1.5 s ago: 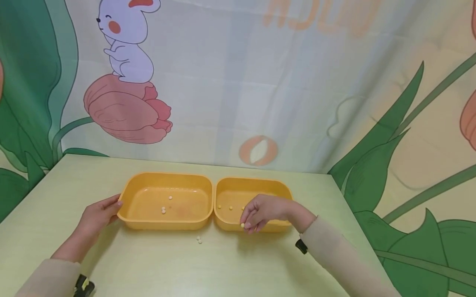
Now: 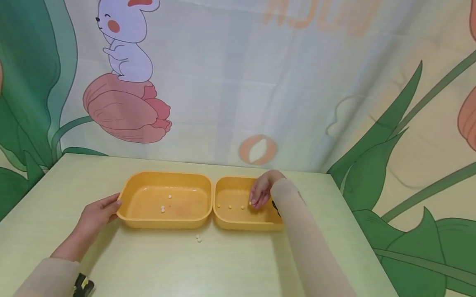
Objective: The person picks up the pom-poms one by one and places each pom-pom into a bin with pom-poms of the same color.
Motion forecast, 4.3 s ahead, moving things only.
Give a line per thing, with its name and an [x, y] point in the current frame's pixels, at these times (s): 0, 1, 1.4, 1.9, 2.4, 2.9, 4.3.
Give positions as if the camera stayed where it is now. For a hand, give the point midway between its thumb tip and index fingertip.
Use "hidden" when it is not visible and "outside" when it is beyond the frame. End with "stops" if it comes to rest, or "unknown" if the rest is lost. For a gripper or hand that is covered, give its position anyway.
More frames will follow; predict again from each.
right hand: [251, 200] [251, 203] [253, 203] [254, 191] [243, 195] [216, 226] [204, 235]

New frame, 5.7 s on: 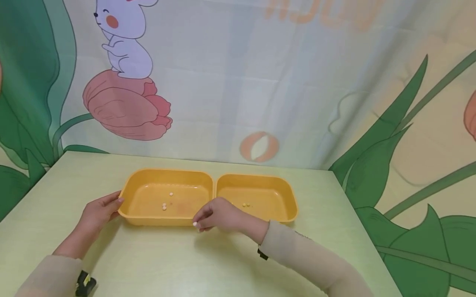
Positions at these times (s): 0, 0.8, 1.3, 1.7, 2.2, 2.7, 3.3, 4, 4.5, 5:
small white pom-pom: [195, 224] [185, 183] [176, 182] [169, 182] [169, 186] [170, 194] [168, 198] stops
right hand: [198, 219] [190, 181] [181, 181] [175, 181] [174, 184] [175, 192] [174, 195] [174, 187] [176, 169] [194, 180]

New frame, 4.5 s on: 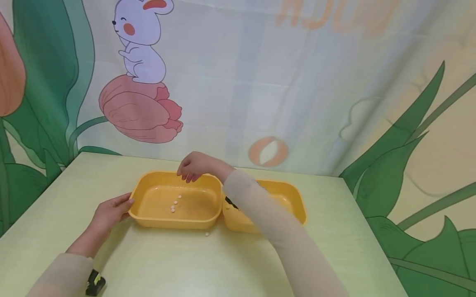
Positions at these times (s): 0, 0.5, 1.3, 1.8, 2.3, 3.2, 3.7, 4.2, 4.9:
small white pom-pom: [207, 233] [207, 233] [207, 233] [207, 233] [206, 237] [207, 244] [200, 229] [193, 197] [185, 176]
right hand: [185, 172] [203, 183] [216, 220] [210, 232] [210, 233] [212, 237] [204, 225] [198, 195] [190, 175]

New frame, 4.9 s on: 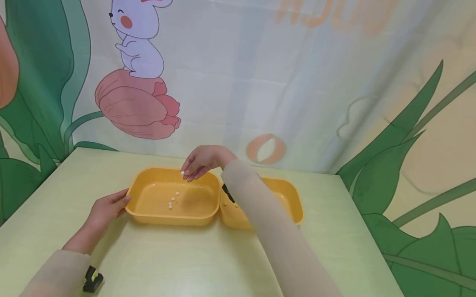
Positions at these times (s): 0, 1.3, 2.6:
small white pom-pom: [183, 173] [181, 187] [182, 192]
right hand: [188, 172] [186, 184] [188, 183]

